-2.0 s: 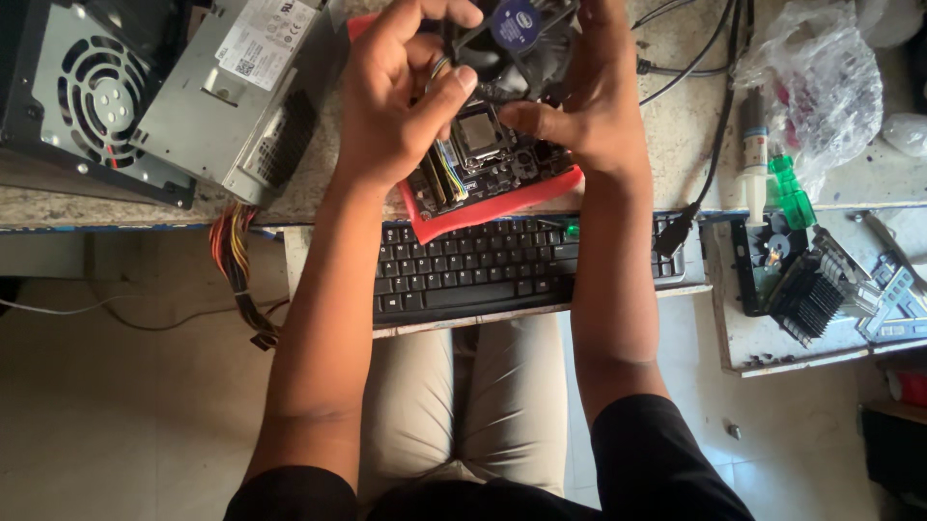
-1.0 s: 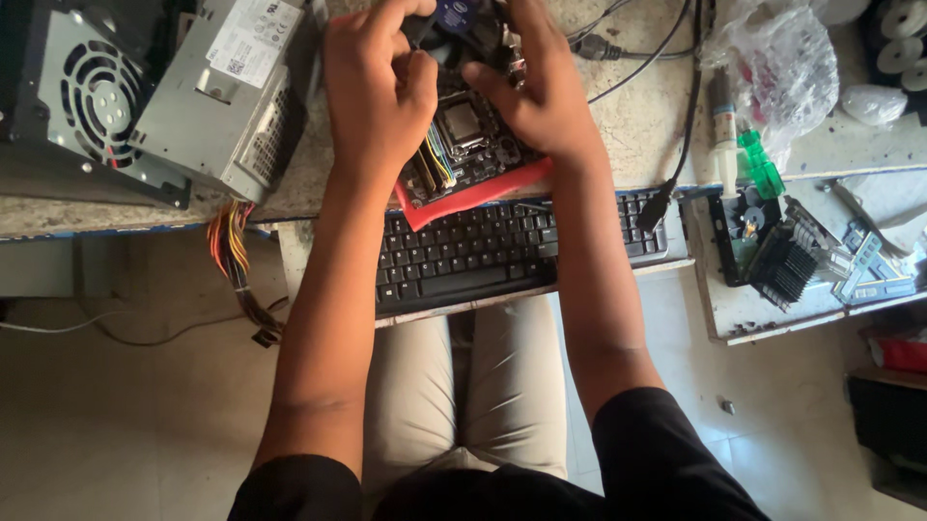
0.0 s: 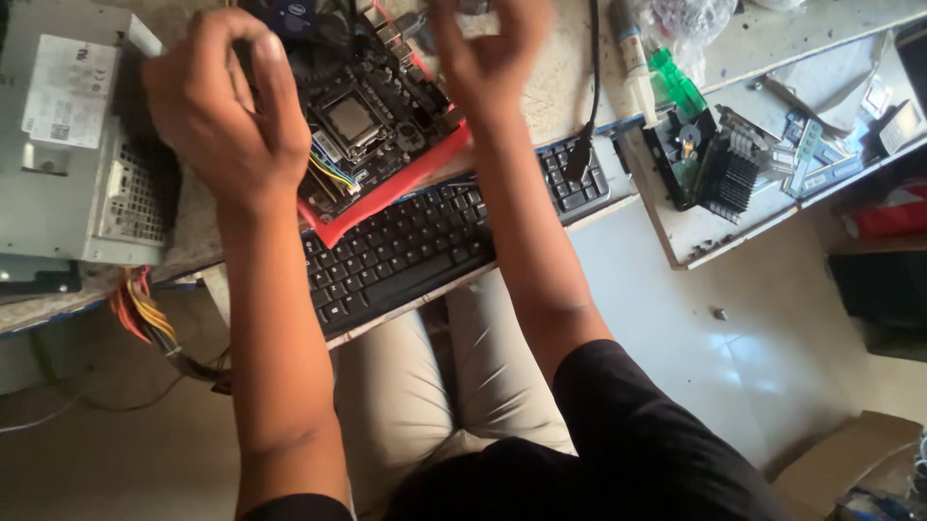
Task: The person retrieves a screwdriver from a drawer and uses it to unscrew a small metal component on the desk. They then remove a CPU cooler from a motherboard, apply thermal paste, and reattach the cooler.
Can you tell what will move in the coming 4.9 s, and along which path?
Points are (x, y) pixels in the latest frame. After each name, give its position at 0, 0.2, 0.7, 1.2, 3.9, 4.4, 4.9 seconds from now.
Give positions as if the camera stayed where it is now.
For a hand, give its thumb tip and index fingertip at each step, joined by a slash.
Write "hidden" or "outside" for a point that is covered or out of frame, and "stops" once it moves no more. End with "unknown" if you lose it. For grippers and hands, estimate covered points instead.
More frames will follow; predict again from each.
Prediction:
thermal paste syringe: (633, 61) (639, 69) (666, 56) hidden hidden hidden hidden
left hand: (275, 41)/(267, 48) (278, 86)/(270, 53) (262, 97)/(274, 62) (266, 61)/(275, 70) (338, 75)/(329, 77) (328, 68)/(319, 72) (277, 30)/(255, 20)
right hand: outside (625, 58)/(644, 41) (701, 78)/(722, 61) unknown

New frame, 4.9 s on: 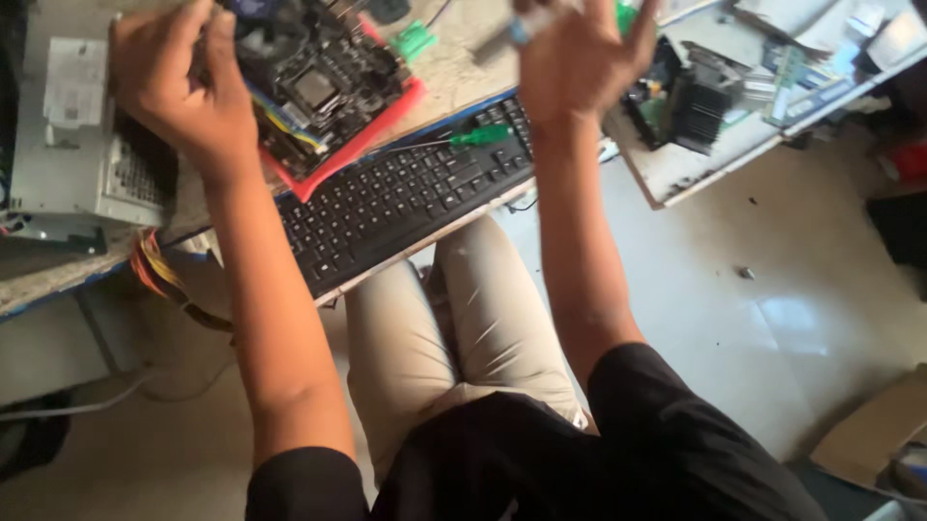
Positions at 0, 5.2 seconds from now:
large screwdriver with thick green handle: (626, 17) (600, 11)
left hand: (233, 10)/(212, 3) (632, 0)/outside

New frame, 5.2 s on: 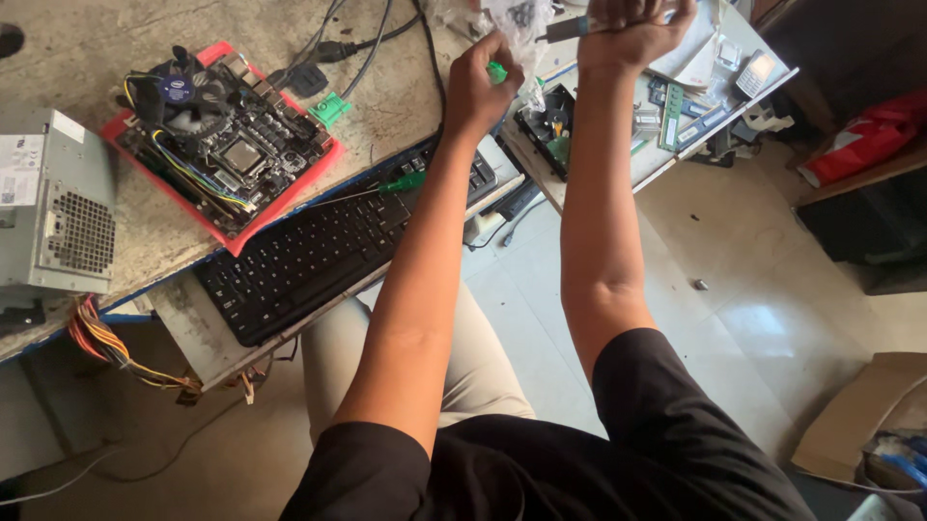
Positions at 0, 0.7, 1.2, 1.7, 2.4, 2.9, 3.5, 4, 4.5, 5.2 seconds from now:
thermal paste syringe: (582, 26) (595, 17) (604, 10) (329, 70) (230, 111) (249, 109) (344, 80) (411, 59) (408, 58) (404, 57)
motherboard with red foam pad: (232, 145) (232, 145) (232, 145) (253, 132) (262, 152) (260, 151) (265, 147) (267, 142) (269, 130) (267, 132)
crumpled clear plastic wrap: (514, 20) (521, 25) (555, 16) stops
left hand: (520, 62)/(505, 60) (521, 45)/(518, 30) (509, 59)/(489, 8) (195, 118)/(180, 111) (131, 132)/(130, 94) (131, 128)/(146, 94) (128, 127)/(145, 97) (137, 117)/(133, 89) (201, 139)/(152, 90) (201, 143)/(151, 86)

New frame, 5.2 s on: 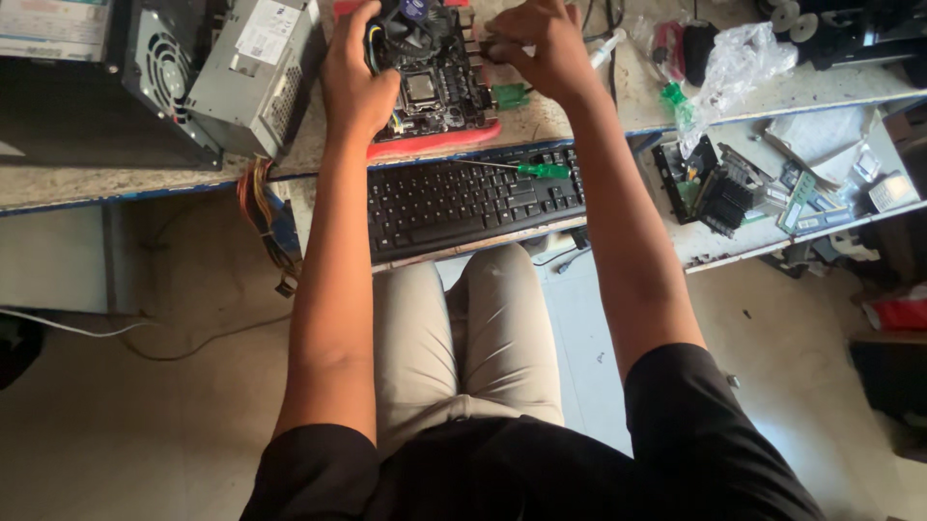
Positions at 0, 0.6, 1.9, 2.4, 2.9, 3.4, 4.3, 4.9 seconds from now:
left hand: (384, 71)/(373, 6) (380, 71)/(366, 7) (375, 68)/(369, 14) (377, 64)/(361, 8) (377, 66)/(369, 14) (375, 65)/(362, 26) (375, 65)/(362, 39) (379, 66)/(366, 45)
right hand: (498, 52)/(493, 26) (491, 58)/(485, 40) (487, 62)/(484, 43) (490, 58)/(488, 48) (491, 54)/(486, 40) (491, 63)/(486, 46) (495, 61)/(493, 56) (498, 59)/(495, 51)

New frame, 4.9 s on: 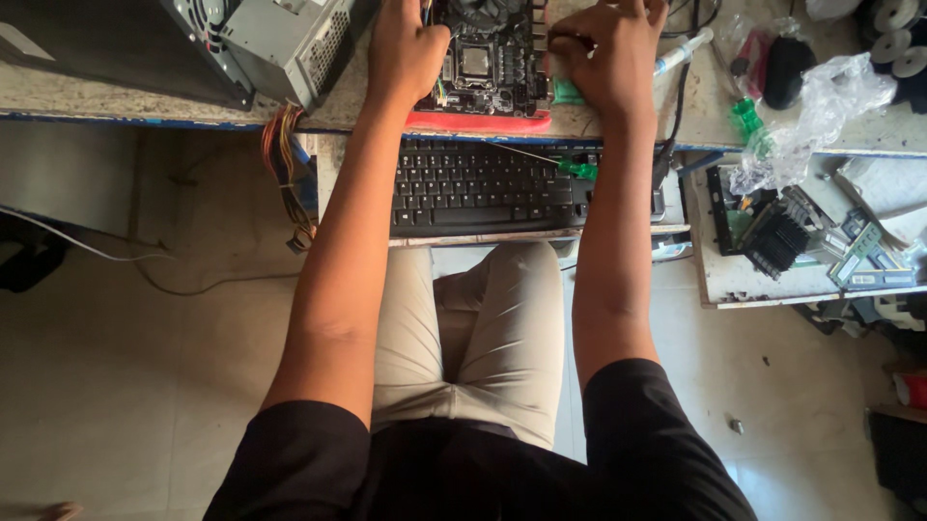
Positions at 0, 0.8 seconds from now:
left hand: (433, 31)/(424, 6) (431, 38)/(419, 29)

